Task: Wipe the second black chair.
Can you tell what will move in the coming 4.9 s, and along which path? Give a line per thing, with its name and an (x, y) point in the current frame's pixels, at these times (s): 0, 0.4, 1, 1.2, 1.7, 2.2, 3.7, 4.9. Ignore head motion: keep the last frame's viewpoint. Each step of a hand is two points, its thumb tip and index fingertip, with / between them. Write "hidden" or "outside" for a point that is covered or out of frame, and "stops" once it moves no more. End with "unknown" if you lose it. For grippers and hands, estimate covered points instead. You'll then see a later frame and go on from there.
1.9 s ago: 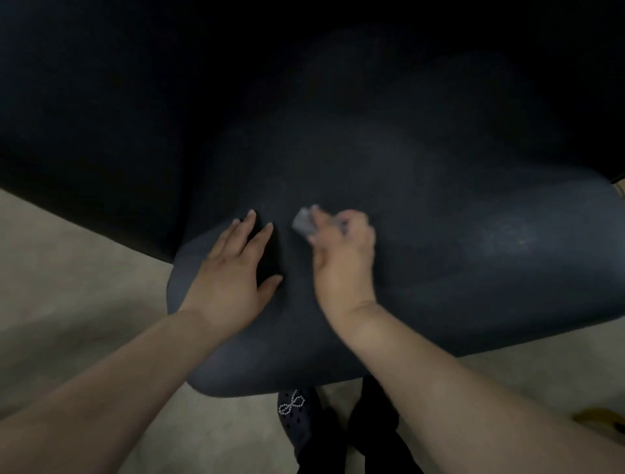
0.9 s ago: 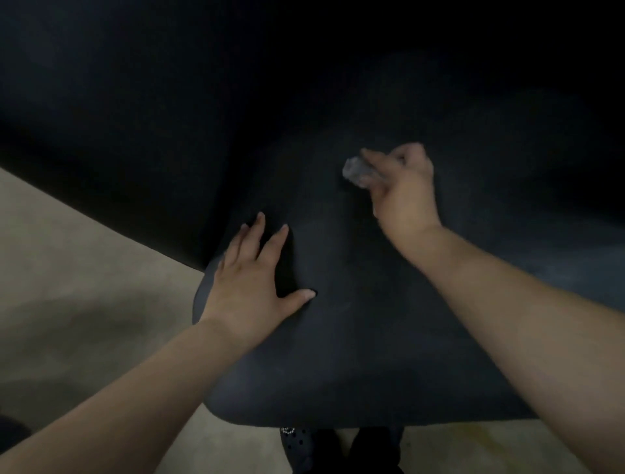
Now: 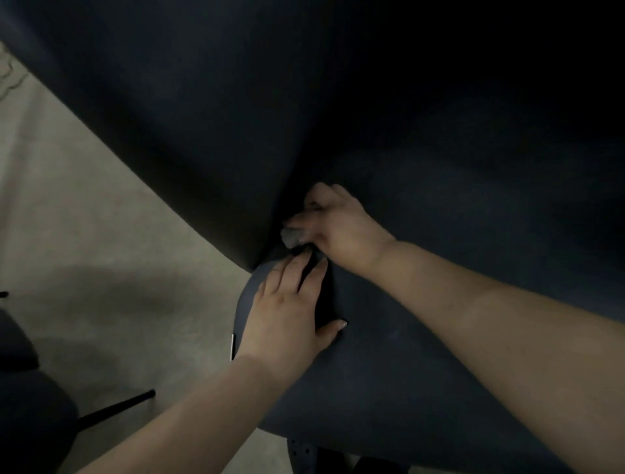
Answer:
small grey cloth: (296, 235) (374, 236) (377, 319) (459, 292) (526, 308) outside outside outside
left hand: (346, 316)/(325, 248) (351, 323)/(326, 248) (352, 345)/(342, 259) (355, 357)/(347, 266) (440, 345)/(447, 257) (518, 332)/(528, 243) unknown
right hand: (302, 228)/(293, 217) (381, 244)/(368, 225) (376, 336)/(365, 306) (452, 304)/(447, 276) (527, 321)/(522, 296) outside outside outside

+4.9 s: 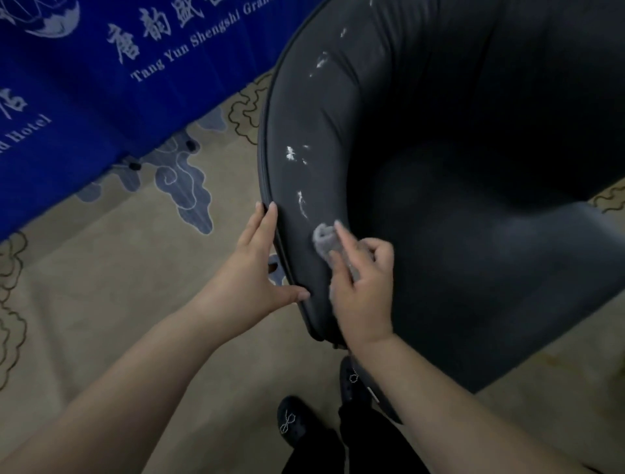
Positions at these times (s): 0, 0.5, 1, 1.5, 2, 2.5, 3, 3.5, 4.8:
small grey cloth: (335, 248) (351, 230) (298, 202) (331, 177) (285, 157) (319, 131) (304, 122) (321, 137) (321, 77)
left hand: (309, 295)/(271, 198) (306, 285)/(269, 197) (306, 268)/(263, 184) (287, 223)/(262, 138) (279, 195)/(277, 126) (284, 192)/(279, 119) (280, 178)/(273, 96) (287, 167)/(276, 87) (293, 126)/(280, 57)
right hand: (334, 251)/(341, 221) (353, 225)/(364, 199) (297, 207)/(291, 175) (332, 172)/(338, 148) (287, 158)/(290, 127) (318, 126)/(323, 104) (301, 121)/(305, 93) (322, 137)/(325, 111) (318, 79)/(322, 53)

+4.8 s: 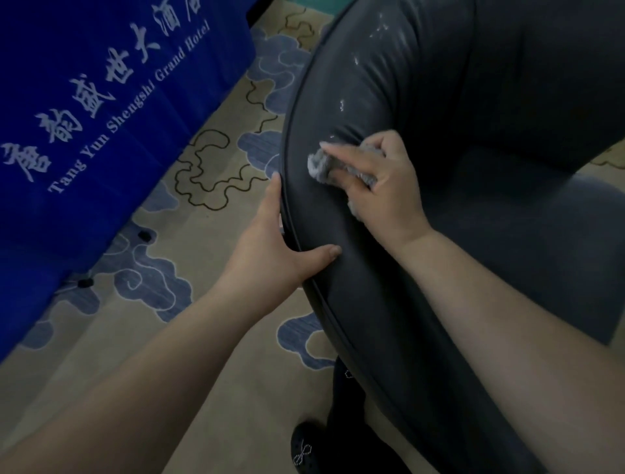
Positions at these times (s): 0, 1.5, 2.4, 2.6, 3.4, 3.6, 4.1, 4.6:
small grey cloth: (337, 168) (357, 71) (393, 22) (390, 30) outside outside outside outside
left hand: (338, 246)/(285, 163) (330, 120)/(316, 30) (357, 40)/outside (374, 31)/outside (400, 6)/outside outside outside outside
right hand: (334, 171)/(330, 141) (356, 67)/(360, 43) (393, 22)/outside (389, 32)/(397, 3) (409, 1)/outside outside outside outside

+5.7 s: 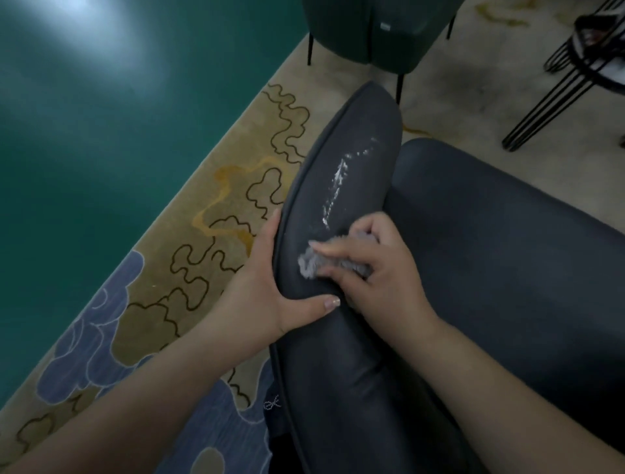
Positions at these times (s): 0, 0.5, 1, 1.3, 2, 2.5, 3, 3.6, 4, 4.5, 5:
small grey cloth: (332, 261) (333, 205) (350, 147) (353, 171) (379, 108) (385, 107) (396, 106) (391, 168) (391, 134) (408, 220) (307, 102)
left hand: (337, 305)/(280, 205) (329, 268)/(297, 169) (337, 236)/(317, 144) (349, 206)/(332, 118) (355, 195)/(338, 114) (355, 196)/(339, 113) (355, 197)/(337, 111) (355, 196)/(337, 115) (355, 197)/(335, 114) (326, 196)/(312, 134) (156, 114)/(175, 80)
right hand: (318, 262)/(312, 235) (322, 205)/(324, 178) (339, 145)/(344, 120) (343, 171)/(350, 142) (371, 104)/(379, 87) (376, 106)/(384, 87) (390, 102)/(395, 90) (385, 167)/(395, 144) (390, 135)/(399, 118) (405, 211)/(405, 200) (294, 93)/(315, 88)

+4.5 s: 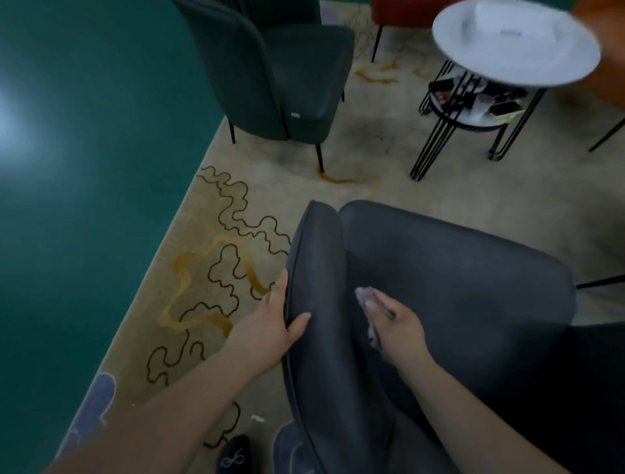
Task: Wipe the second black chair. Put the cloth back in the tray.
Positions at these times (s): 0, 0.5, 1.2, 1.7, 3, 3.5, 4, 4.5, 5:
small grey cloth: (371, 305) (288, 270) (175, 197) (256, 113) (370, 5) outside outside outside outside
left hand: (310, 311)/(285, 263) (170, 300)/(170, 259) (33, 238)/(39, 191) (135, 138)/(133, 106) outside outside outside outside outside
right hand: (367, 300)/(364, 289) (279, 270)/(289, 255) (169, 193)/(180, 177) (254, 108)/(260, 97) outside outside outside outside outside

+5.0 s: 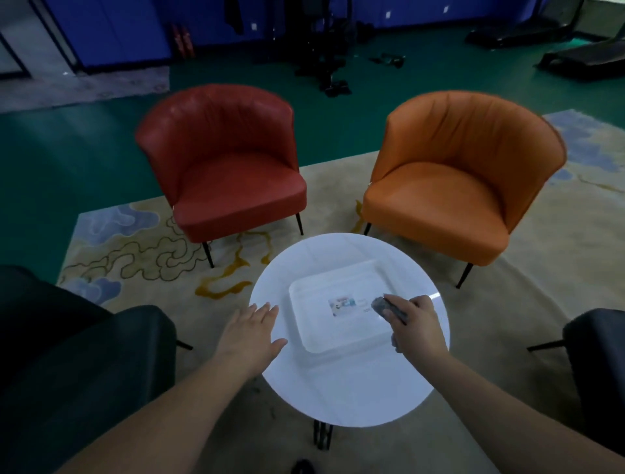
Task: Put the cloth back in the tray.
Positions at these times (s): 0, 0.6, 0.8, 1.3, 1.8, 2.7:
small grey cloth: (388, 309) (370, 281) (364, 268) (354, 265) (349, 263) (352, 296)
left hand: (287, 333)/(275, 298) (299, 297)/(289, 274) (336, 265)/(331, 263) (351, 265)/(347, 258) (341, 260)/(333, 264) (329, 318)/(317, 294)
right hand: (388, 308)/(386, 296) (367, 280)/(368, 261) (356, 271)/(361, 239) (357, 264)/(352, 253) (351, 250)/(354, 248) (354, 293)/(351, 279)

